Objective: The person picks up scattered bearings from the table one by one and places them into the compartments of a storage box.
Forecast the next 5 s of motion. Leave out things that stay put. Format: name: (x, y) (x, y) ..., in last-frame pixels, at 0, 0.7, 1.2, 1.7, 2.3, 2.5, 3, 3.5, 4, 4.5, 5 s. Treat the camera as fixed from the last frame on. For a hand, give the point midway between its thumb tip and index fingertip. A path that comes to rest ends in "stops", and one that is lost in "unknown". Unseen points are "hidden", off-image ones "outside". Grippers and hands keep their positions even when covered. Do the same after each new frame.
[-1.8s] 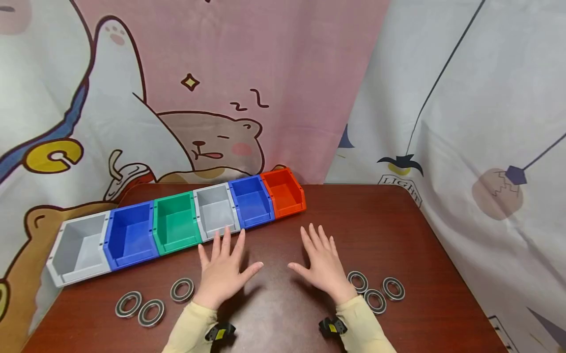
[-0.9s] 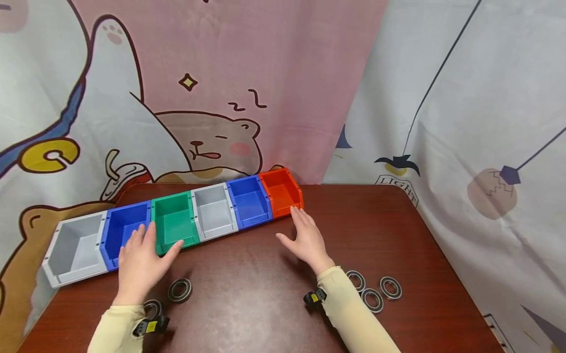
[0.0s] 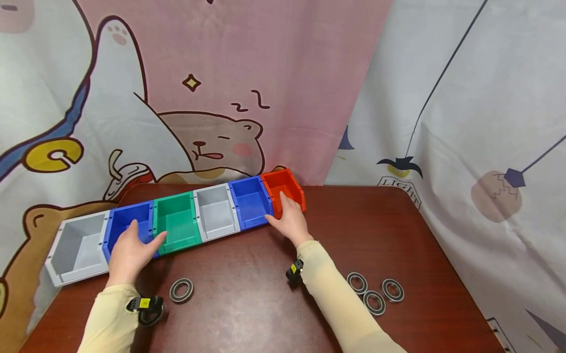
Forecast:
multicolored six-compartment storage box: (195, 221) (195, 221) (195, 220) (195, 219) (197, 219) (200, 218) (227, 211) (265, 214) (276, 224) (281, 229) (281, 231)
left hand: (150, 228) (150, 227) (152, 226) (154, 227) (154, 228) (156, 227) (184, 215) (226, 215) (238, 222) (244, 225) (244, 229)
right hand: (276, 204) (273, 201) (271, 196) (271, 196) (274, 197) (279, 196) (312, 197) (352, 210) (362, 220) (365, 227) (364, 230)

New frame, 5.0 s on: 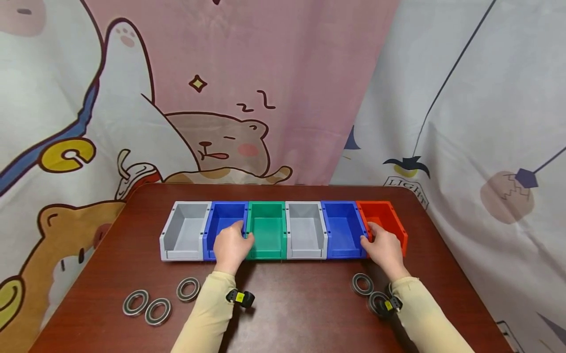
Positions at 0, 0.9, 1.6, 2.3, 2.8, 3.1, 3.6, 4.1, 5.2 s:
steel ball bearing: (399, 289) (399, 289) (399, 289) (399, 289) (399, 289) (399, 290) (399, 289) (394, 260) (378, 230)
right hand: (370, 231) (371, 236) (382, 259) (395, 289) (398, 295) (397, 294) (397, 292) (393, 262) (379, 232)

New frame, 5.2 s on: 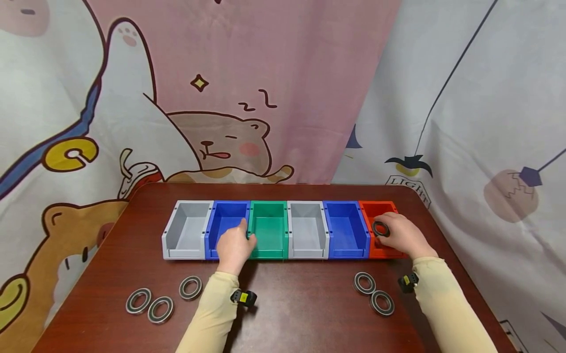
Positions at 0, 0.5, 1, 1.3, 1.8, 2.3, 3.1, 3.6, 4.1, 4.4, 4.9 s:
right hand: (381, 231) (374, 231) (375, 231) (375, 232) (384, 238) (394, 249) (388, 278) (381, 297) (378, 304) stops

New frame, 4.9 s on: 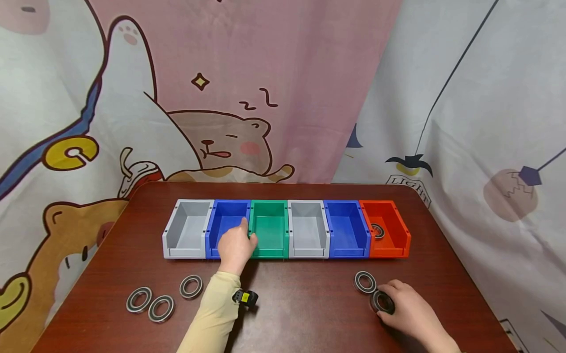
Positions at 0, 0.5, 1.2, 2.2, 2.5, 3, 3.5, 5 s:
steel ball bearing: (383, 302) (386, 293) (371, 258) (347, 229) (341, 228) stops
right hand: (382, 306) (381, 296) (370, 259) (347, 230) (344, 229) (341, 232) (341, 233) (358, 240)

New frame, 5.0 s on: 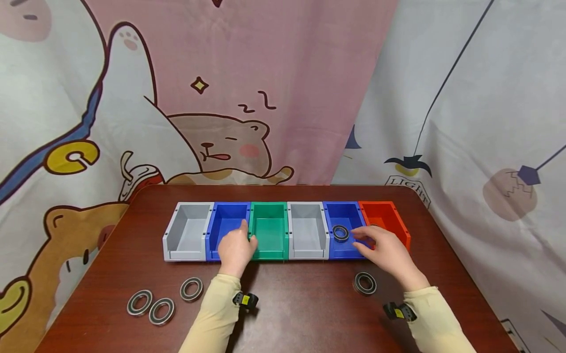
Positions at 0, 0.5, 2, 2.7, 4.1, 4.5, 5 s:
steel ball bearing: (365, 283) (365, 283) (364, 282) (362, 281) (312, 232) (306, 229) (303, 230)
right hand: (357, 241) (365, 256) (362, 285) (359, 284) (309, 233) (304, 229) (301, 232)

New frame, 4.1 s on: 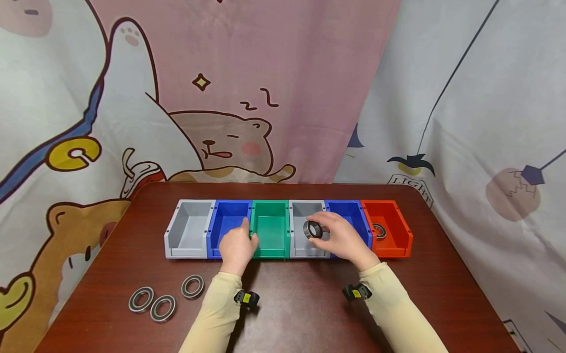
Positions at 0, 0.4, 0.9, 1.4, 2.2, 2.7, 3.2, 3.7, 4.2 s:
right hand: (311, 231) (306, 228) (303, 230) (304, 234) (301, 234) (309, 225) (336, 216) (375, 212) (398, 214)

